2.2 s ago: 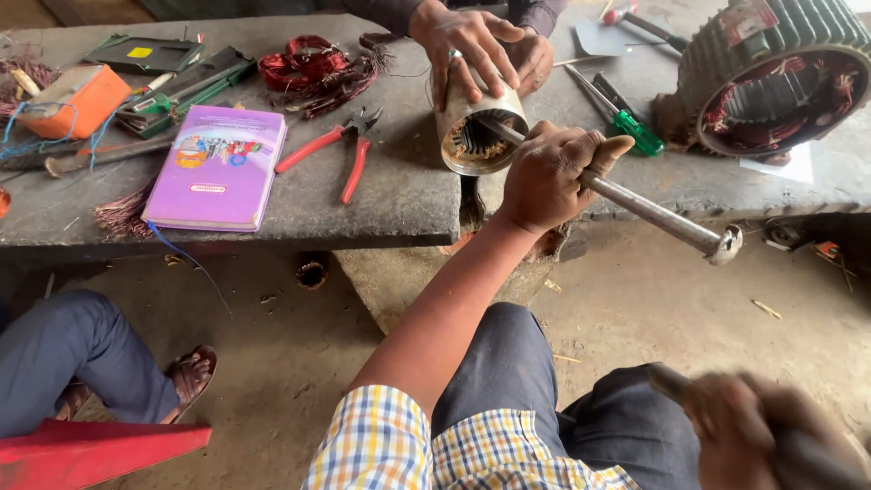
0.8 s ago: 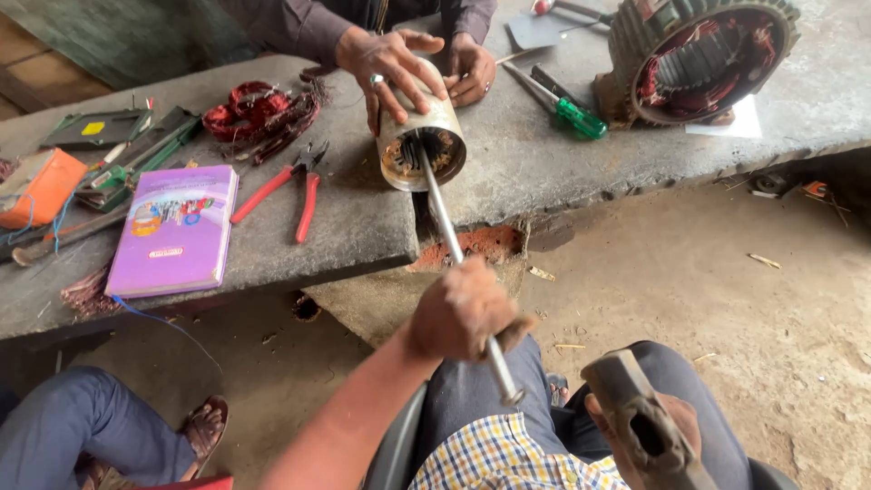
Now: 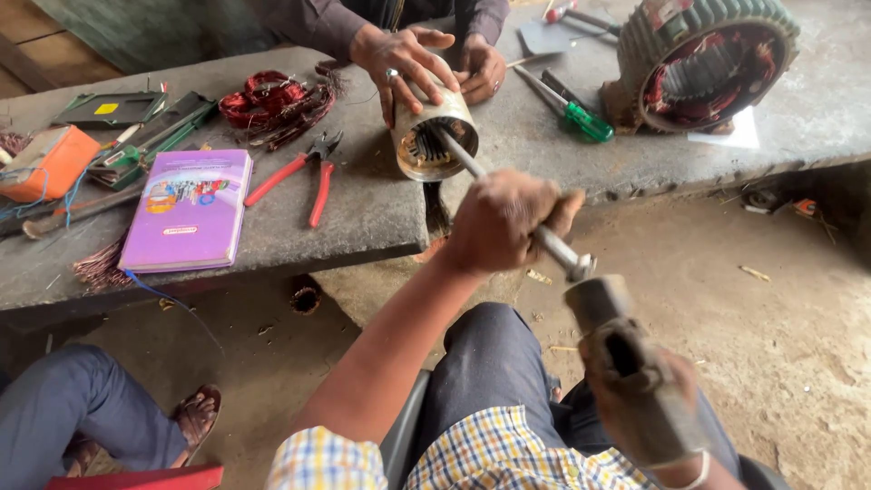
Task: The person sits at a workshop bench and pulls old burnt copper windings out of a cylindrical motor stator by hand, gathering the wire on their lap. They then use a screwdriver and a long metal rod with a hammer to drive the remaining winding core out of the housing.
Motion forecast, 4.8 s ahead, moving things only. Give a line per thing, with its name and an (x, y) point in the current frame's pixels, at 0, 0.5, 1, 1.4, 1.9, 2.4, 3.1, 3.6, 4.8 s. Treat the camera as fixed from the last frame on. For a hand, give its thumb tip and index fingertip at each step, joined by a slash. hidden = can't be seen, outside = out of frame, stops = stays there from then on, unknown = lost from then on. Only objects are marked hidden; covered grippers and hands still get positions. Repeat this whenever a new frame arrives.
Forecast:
long metal rod: (514, 204) (498, 211) (468, 274) (487, 255) (515, 216) (513, 209) (517, 186) (489, 198) (473, 223)
heavy hammer with dark handle: (637, 381) (752, 381) (691, 399) (679, 418) (592, 405) (694, 419) (625, 356) (661, 408) (549, 339)
left hand: (581, 199)/(541, 219) (575, 220)/(551, 212) (518, 350)/(484, 340) (542, 290)/(517, 293) (561, 221)/(580, 202) (563, 211)/(575, 193) (561, 175)/(559, 172) (534, 195)/(535, 195) (501, 201)/(498, 207)
right hand: (629, 370)/(628, 362) (681, 337)/(678, 362) (607, 367)/(635, 377) (612, 392)/(641, 375) (572, 393)/(599, 390) (655, 384)/(660, 382) (595, 358)/(600, 356) (589, 347)/(591, 349) (542, 358)/(550, 330)

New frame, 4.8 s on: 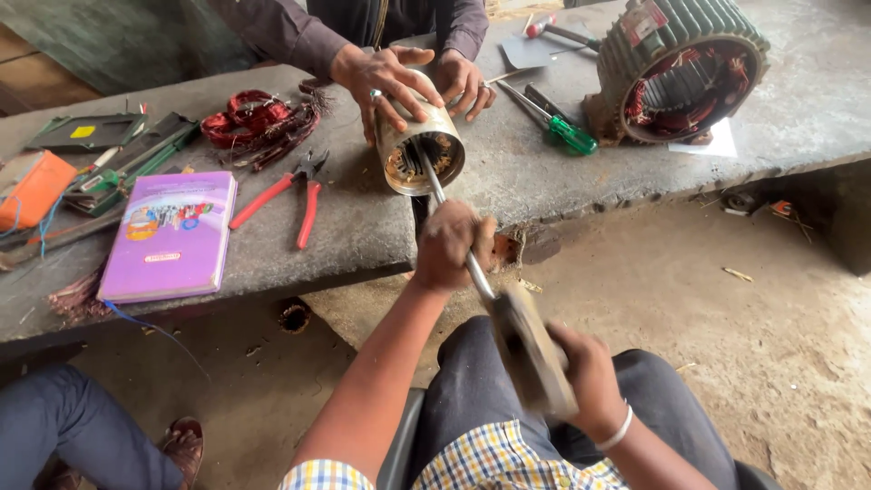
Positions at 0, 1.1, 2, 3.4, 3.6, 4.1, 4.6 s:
cylindrical steel motor stator: (416, 136) (416, 136) (416, 136) (438, 161) (438, 176) (448, 186) (447, 184)
long metal rod: (461, 242) (441, 244) (608, 287) (586, 164) stops
heavy hammer with dark handle: (542, 354) (605, 260) (565, 181) stops
left hand: (489, 218)/(486, 223) (459, 246)/(466, 257) (574, 358)/(575, 348) (401, 135)/(374, 136) (416, 180)/(397, 176) (480, 265)/(457, 226) (472, 295)/(475, 291)
right hand: (535, 374)/(543, 345) (590, 287)/(605, 265) (636, 313)/(612, 293) (467, 182)/(473, 172) (492, 150)/(487, 161) (457, 140)/(461, 114) (520, 264)/(519, 223)

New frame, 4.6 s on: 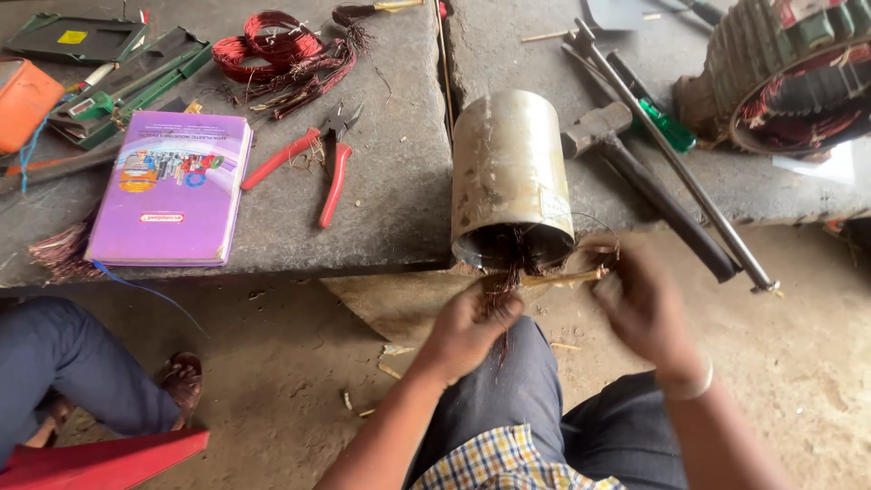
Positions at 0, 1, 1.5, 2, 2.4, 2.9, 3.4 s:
bunch of burnt copper strands: (505, 302) (496, 278) (516, 278) (493, 291) (476, 301) (455, 313) (490, 294)
burnt wire tuft with tan strip: (569, 278) (613, 233) (609, 235) (593, 248) (583, 250) (575, 266) (599, 246)
left hand: (513, 301)/(511, 290) (502, 293)/(483, 289) (532, 282)/(504, 232) (500, 244)/(489, 228) (486, 239)/(475, 230) (477, 241)/(449, 221) (517, 149)/(500, 127)
right hand: (578, 278)/(585, 229) (585, 244)/(594, 237) (570, 247)/(588, 243) (552, 254)/(567, 250) (536, 257)/(553, 253) (534, 264)/(544, 261) (564, 248)/(570, 242)

